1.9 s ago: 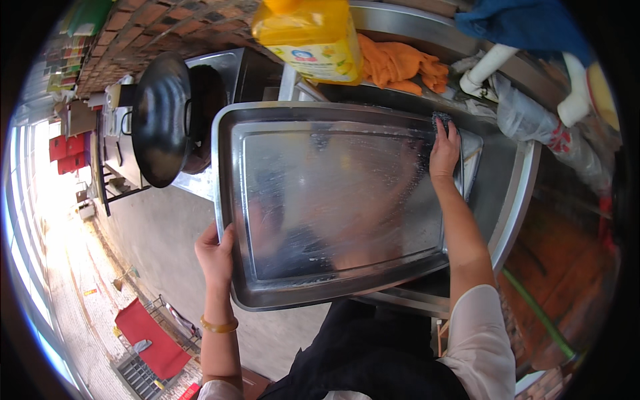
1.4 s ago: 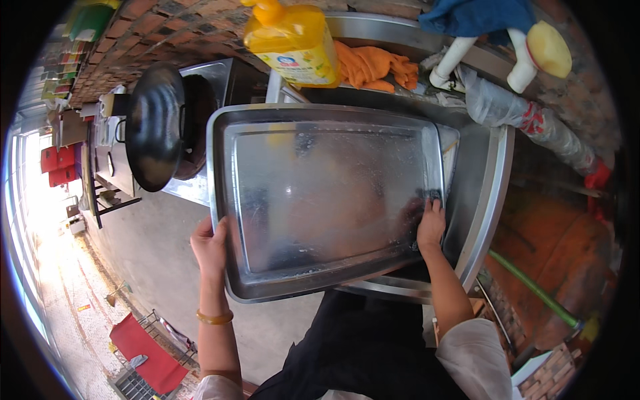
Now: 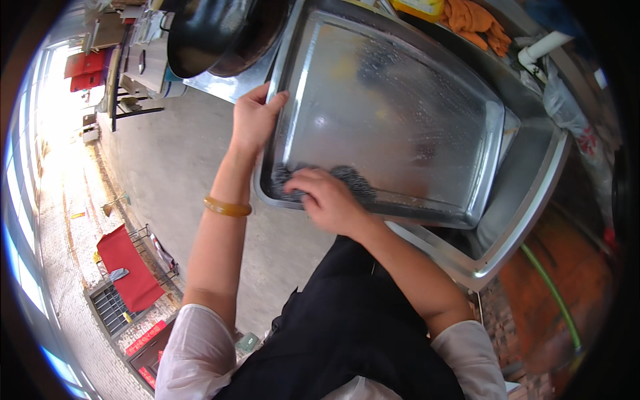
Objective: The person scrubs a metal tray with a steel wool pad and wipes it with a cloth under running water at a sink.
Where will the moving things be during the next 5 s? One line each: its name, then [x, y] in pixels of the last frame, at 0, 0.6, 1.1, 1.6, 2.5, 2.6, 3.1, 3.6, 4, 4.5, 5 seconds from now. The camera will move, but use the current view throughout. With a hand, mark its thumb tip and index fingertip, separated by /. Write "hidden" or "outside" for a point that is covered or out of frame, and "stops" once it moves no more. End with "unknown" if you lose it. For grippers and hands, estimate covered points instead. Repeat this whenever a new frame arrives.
rectangular metal tray: [385, 120] [403, 113] [407, 110] [409, 109] [417, 111] [416, 108] [415, 110] [412, 108] [412, 111] [405, 108] [404, 104]
gray steel wool pad: [292, 183] [380, 179] [478, 187] [477, 189] [506, 143] stops
blue cloth: [550, 14] [550, 14] [550, 14] [550, 14] [550, 14] [550, 14] [550, 14] [550, 14] hidden [409, 111] [481, 139]
left hand: [286, 94]/[288, 90] [300, 83]/[301, 78] [293, 89]/[290, 87] [292, 84]/[279, 83] [288, 98]/[282, 91] [286, 99]/[281, 91] [291, 102]/[282, 94] [285, 101]/[277, 96] [293, 102]/[279, 101] [292, 109]/[282, 110] [301, 113]/[284, 117]
right hand: [316, 197]/[303, 191] [390, 194]/[385, 191] [469, 191]/[468, 192] [462, 201]/[469, 186] unknown

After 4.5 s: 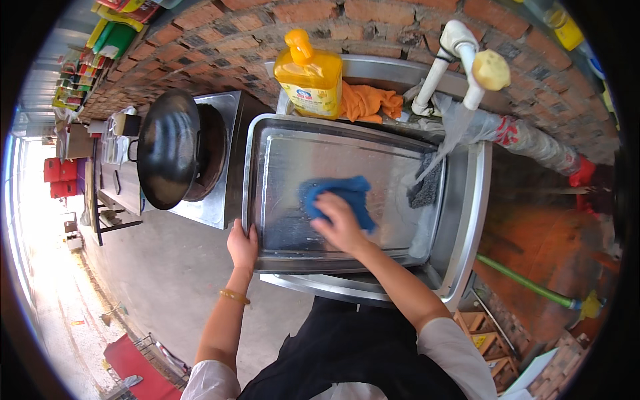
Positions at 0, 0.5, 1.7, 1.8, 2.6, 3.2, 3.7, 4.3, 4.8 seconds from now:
gray steel wool pad: [426, 183] [426, 183] [426, 183] [426, 183] [426, 183] [416, 199] [408, 211] [400, 111] [389, 163]
blue cloth: [338, 200] [414, 186] [285, 243] [290, 246] [283, 234] [408, 194] [419, 179] stops
right hand: [323, 215]/[326, 198] [412, 176]/[426, 167] [288, 265]/[281, 258] [298, 266]/[289, 259] [286, 256]/[271, 243] [417, 205]/[424, 184] [411, 206]/[417, 181] [407, 176]/[421, 166] [392, 170]/[408, 156]

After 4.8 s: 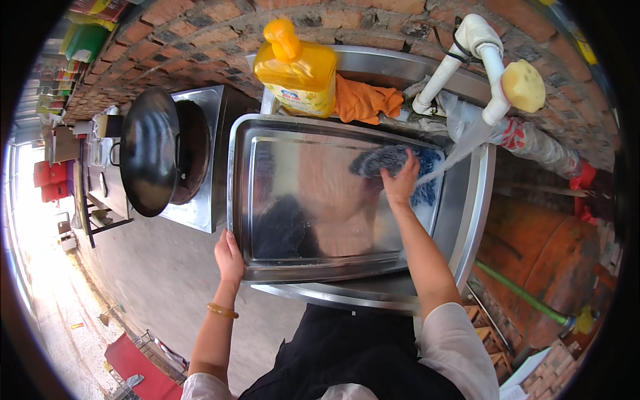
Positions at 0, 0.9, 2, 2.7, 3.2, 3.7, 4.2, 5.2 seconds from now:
rectangular metal tray: [335, 198] [333, 196] [331, 197] [325, 196] [324, 196] [321, 202] [325, 202] [325, 196]
gray steel wool pad: [385, 161] [380, 91] [385, 96] stops
blue cloth: [426, 175] [426, 175] [257, 143] [388, 163] [243, 154] [259, 255] [391, 250] [380, 216]
left hand: [229, 231]/[233, 242] [234, 227]/[238, 237] [234, 229]/[237, 240] [231, 233]/[235, 243] [235, 228]/[239, 238] [213, 225]/[239, 230] [239, 218]/[238, 229] [236, 223]/[237, 235]
right hand: [388, 168]/[405, 154] [371, 100]/[384, 84] [265, 137]/[254, 114] [381, 168]/[395, 152] [235, 145]/[238, 133] [246, 272]/[245, 263] [387, 258]/[384, 251] [378, 212]/[388, 194]

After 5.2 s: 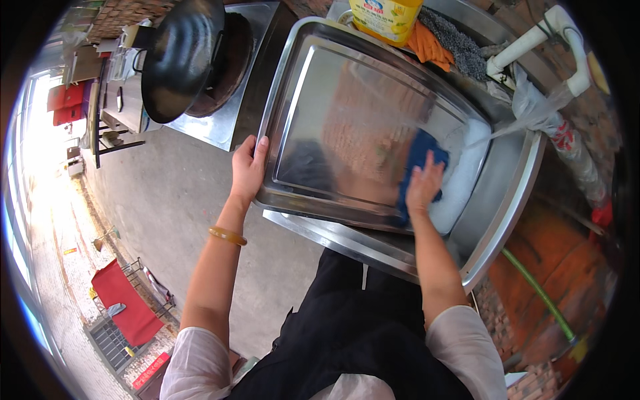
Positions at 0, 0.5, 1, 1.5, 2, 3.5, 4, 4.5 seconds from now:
rectangular metal tray: [372, 130] [371, 130] [376, 132] [378, 140] [383, 136] [329, 112] [180, 252] [251, 89]
blue cloth: [422, 170] [339, 120] [459, 126] [464, 179] [429, 227] [402, 189] [431, 208] [451, 225]
left hand: [265, 137]/[261, 153] [265, 142]/[262, 155] [259, 144]/[256, 154] [255, 146]/[250, 139] [263, 140]/[256, 132] [172, 341]/[129, 269] [140, 347]/[88, 304] [167, 391]/[107, 367]
right hand: [416, 167]/[431, 152] [294, 150]/[290, 125] [432, 126]/[446, 110] [441, 189]/[451, 174] [430, 217]/[436, 207] [391, 180]/[413, 167] [441, 198]/[450, 192] [376, 147]/[387, 138]

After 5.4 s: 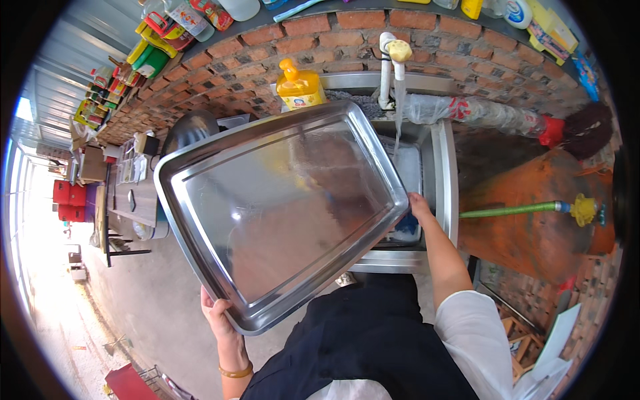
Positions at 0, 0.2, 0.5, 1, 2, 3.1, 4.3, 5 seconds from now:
rectangular metal tray: [285, 208] [274, 214] [295, 213] [330, 214] [365, 203] [360, 190] [366, 196] [370, 195]
blue cloth: [406, 222] [407, 217] [424, 197] [471, 137] [391, 148] [285, 170] [334, 239] [392, 229]
left hand: [228, 303]/[219, 277] [217, 317]/[206, 291] [231, 313]/[224, 289] [263, 302]/[264, 284] [286, 244]/[277, 247] [284, 228]/[285, 227] [288, 227]/[282, 226] [290, 231]/[281, 231]
right hand: [407, 195]/[405, 192] [385, 224]/[392, 216] [415, 193]/[408, 192] [491, 127]/[484, 124] [397, 162]/[397, 146] [277, 180]/[280, 173] [354, 258]/[358, 251] [409, 251]/[401, 243]

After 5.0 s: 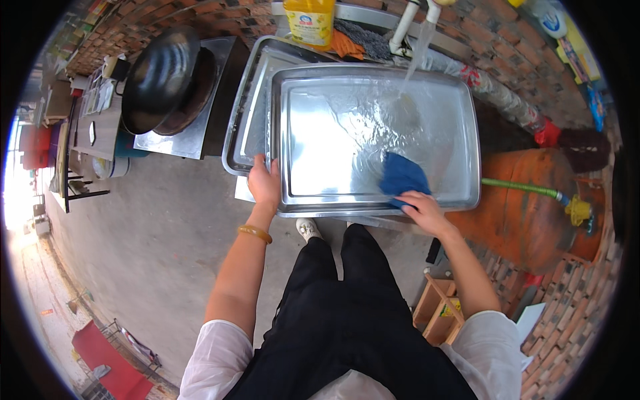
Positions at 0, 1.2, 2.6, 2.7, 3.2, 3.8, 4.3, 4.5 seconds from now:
rectangular metal tray: [375, 138] [374, 141] [381, 144] [381, 145] [382, 147] [383, 143] [386, 142] [386, 147]
blue cloth: [404, 178] [337, 84] [460, 152] [461, 156] [463, 184] [376, 159] [469, 149] [470, 153]
left hand: [274, 160]/[264, 158] [278, 169]/[267, 161] [278, 165]/[269, 158] [278, 165]/[269, 158] [277, 164]/[268, 158] [279, 160]/[269, 157] [281, 161]/[276, 164] [275, 160]/[273, 165]
right hand: [405, 209]/[398, 199] [338, 104]/[327, 88] [469, 180]/[467, 170] [469, 185]/[467, 175] [458, 208]/[462, 202] [357, 176]/[362, 170] [479, 151]/[482, 150] [487, 155]/[487, 157]

